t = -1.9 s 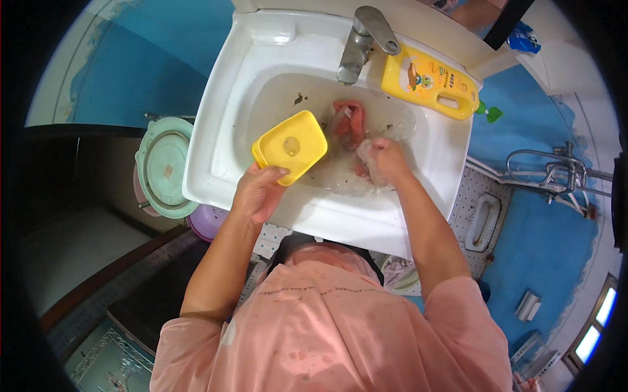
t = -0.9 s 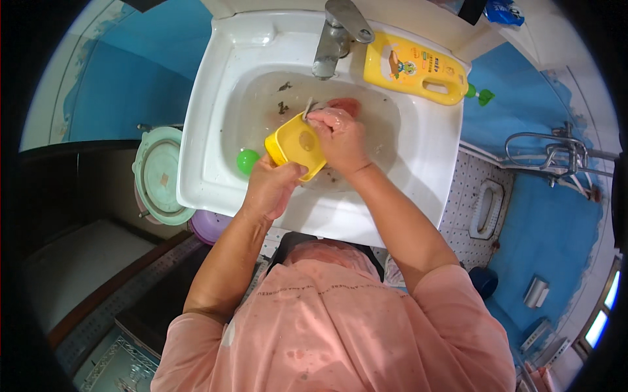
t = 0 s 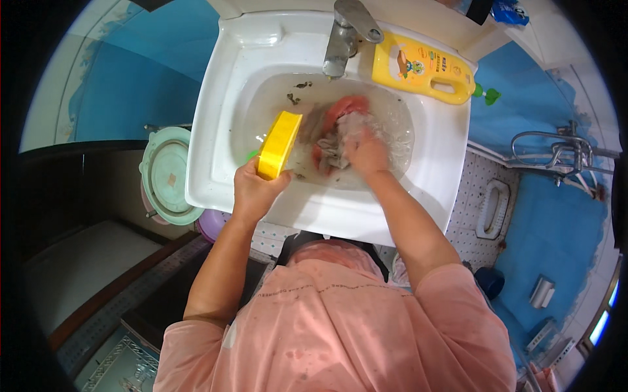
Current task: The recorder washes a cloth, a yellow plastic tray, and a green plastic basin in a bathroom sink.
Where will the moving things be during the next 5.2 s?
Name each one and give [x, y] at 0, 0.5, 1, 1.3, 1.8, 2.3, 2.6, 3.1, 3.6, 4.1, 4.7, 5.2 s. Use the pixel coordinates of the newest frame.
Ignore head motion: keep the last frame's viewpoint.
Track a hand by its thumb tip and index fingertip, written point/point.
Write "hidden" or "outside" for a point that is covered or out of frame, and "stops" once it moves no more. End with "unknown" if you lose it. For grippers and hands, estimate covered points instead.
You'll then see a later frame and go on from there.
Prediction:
yellow plastic soap tray: [280, 144] [303, 123] [305, 150] [302, 139] [303, 139] [317, 154] [319, 149] [287, 143] [271, 146] [277, 135] [287, 146] [289, 149]
grey and pink wet cloth: [339, 132] [325, 137] [327, 114] [337, 124] [339, 130] [336, 121] [337, 113] [330, 115] [337, 131] [303, 127] [321, 152] [328, 140]
left hand: [286, 171]/[276, 160] [305, 169]/[304, 151] [303, 175]/[300, 157] [306, 156]/[298, 139] [303, 164]/[298, 141] [314, 176]/[320, 162] [311, 175]/[322, 161] [276, 159]/[276, 138] [277, 157]/[273, 145] [298, 149]/[294, 136] [297, 164]/[289, 152] [294, 170]/[288, 148]
right hand: [358, 136]/[364, 133] [297, 178]/[286, 154] [326, 117]/[312, 119] [345, 115]/[322, 109] [355, 139]/[366, 123] [336, 129]/[344, 121] [343, 122]/[337, 122] [329, 129]/[324, 116] [344, 130]/[342, 122] [296, 143]/[301, 138] [313, 171]/[315, 169] [328, 141]/[328, 131]

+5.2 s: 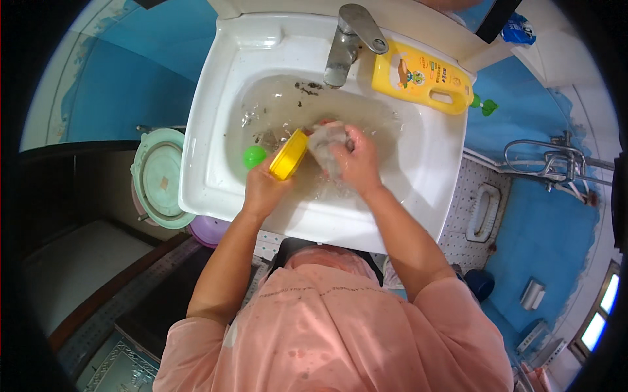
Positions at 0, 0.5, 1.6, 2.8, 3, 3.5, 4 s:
yellow plastic soap tray: [289, 154] [297, 165] [262, 112] [241, 34] [248, 33] [288, 44] [265, 49]
grey and pink wet cloth: [329, 147] [317, 136] [324, 162] [335, 166] stops
left hand: [293, 176]/[288, 153] [303, 185]/[300, 166] [270, 127]/[256, 116] [237, 35]/[241, 46] [234, 29]/[227, 39] [270, 37]/[261, 46] [240, 50]/[238, 52]
right hand: [329, 148]/[329, 137] [323, 111]/[319, 116] [340, 149]/[328, 156] [354, 151]/[342, 160] [353, 153]/[342, 163] [355, 151]/[341, 159] [354, 153]/[343, 164]

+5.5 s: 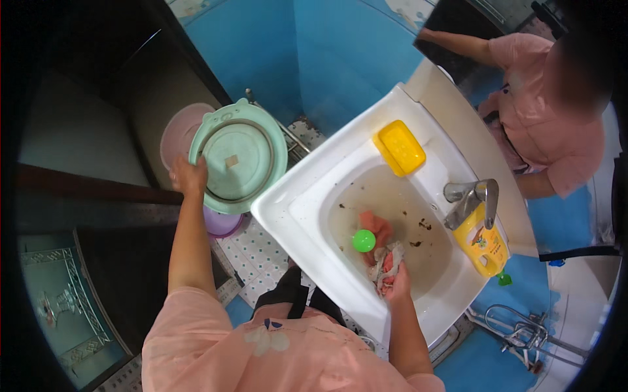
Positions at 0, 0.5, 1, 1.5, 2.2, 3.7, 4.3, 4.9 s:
green collapsible pig basin: [237, 159] [242, 159] [243, 157] [215, 129] [353, 257] [315, 258] [329, 253] [318, 238]
grey and pink wet cloth: [383, 260] [391, 257] [396, 252] [382, 259] hidden hidden hidden [401, 262]
left hand: [202, 160]/[180, 154] [213, 195]/[223, 195] [206, 192]/[216, 191] [165, 196]/[169, 165] [218, 346]/[241, 303] [197, 257]/[223, 212] [232, 236]/[265, 205] [242, 285]/[265, 255]
right hand: [402, 257]/[390, 255] [405, 256]/[396, 258] [405, 257]/[403, 258] [402, 242]/[413, 229] [464, 260]/[454, 240] [363, 337]/[431, 293] [426, 234]/[411, 228] [407, 256]/[413, 248]

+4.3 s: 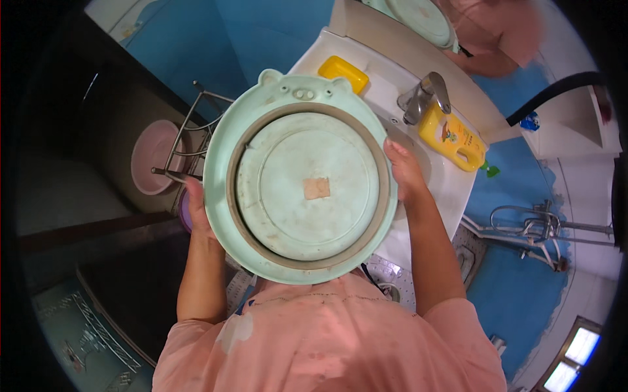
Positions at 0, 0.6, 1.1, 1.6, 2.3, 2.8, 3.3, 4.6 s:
green collapsible pig basin: [306, 184] [303, 177] [342, 164] [348, 180] [322, 179] [332, 164] [345, 175] [314, 137]
grey and pink wet cloth: hidden [385, 187] [387, 177] [368, 152] [380, 169] [383, 163] [346, 132] hidden
left hand: [211, 186]/[233, 153] [234, 233]/[247, 199] [308, 228]/[314, 189] [304, 236]/[315, 196] [267, 237]/[278, 199] [302, 233]/[307, 190] [333, 233]/[329, 186] [316, 219]/[307, 180]
right hand: [388, 137]/[374, 140] [388, 179]/[391, 170] [365, 215]/[370, 194] [359, 154]/[361, 141] [376, 167]/[379, 154] [377, 182]/[387, 164] [344, 99]/[335, 100] [374, 186]/[380, 151]

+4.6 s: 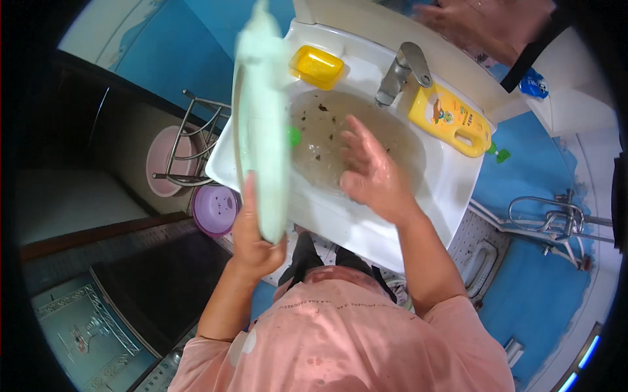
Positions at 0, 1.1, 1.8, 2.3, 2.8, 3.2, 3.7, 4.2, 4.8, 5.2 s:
green collapsible pig basin: [263, 132] [271, 180] [263, 177] [270, 180] [290, 163] [305, 164] [286, 161] [273, 165] [290, 168] [287, 156]
grey and pink wet cloth: hidden [382, 149] [369, 152] [359, 170] [284, 166] [292, 141] [323, 193] [384, 160] [281, 112] [262, 151]
left hand: [273, 219]/[256, 179] [201, 245]/[209, 224] [214, 231]/[214, 227] [230, 236]/[232, 216] [245, 232]/[248, 200] [270, 226]/[270, 194] [247, 226]/[251, 202] [224, 226]/[230, 205] [267, 231]/[269, 197] [261, 220]/[261, 190]
right hand: [333, 180]/[347, 138] [361, 159]/[348, 151] [362, 178]/[363, 157] [354, 180]/[355, 164] [279, 170]/[275, 150] [284, 138]/[289, 128] [328, 196]/[325, 190] [373, 164]/[381, 154] [290, 108]/[293, 93] [269, 173]/[262, 152]

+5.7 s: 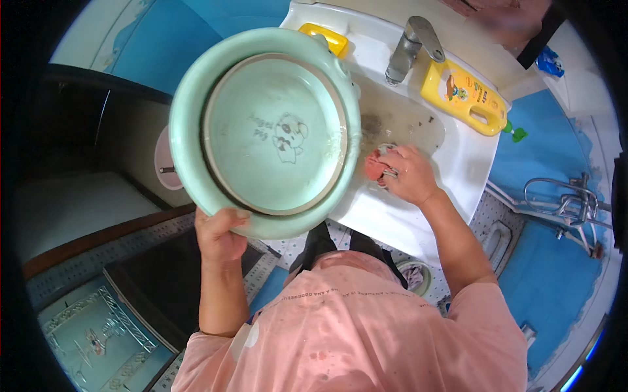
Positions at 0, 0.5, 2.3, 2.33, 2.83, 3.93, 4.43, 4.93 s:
green collapsible pig basin: [271, 133] [271, 136] [287, 135] [288, 134] [228, 185] [275, 166] [269, 168] [285, 173]
grey and pink wet cloth: [380, 165] hidden hidden hidden [390, 138] stops
left hand: [236, 214]/[232, 181] [212, 224]/[217, 200] [340, 161]/[343, 169] [340, 165]/[344, 172] [298, 209]/[296, 196] [318, 167]/[297, 135] [318, 161]/[298, 133] [229, 168]/[211, 152]
right hand: [385, 177]/[380, 163] [372, 125]/[368, 107] [367, 215]/[375, 158] [367, 216]/[375, 159] [313, 272]/[312, 237] [332, 164]/[337, 140] [316, 165]/[318, 140] [350, 151]/[356, 134]

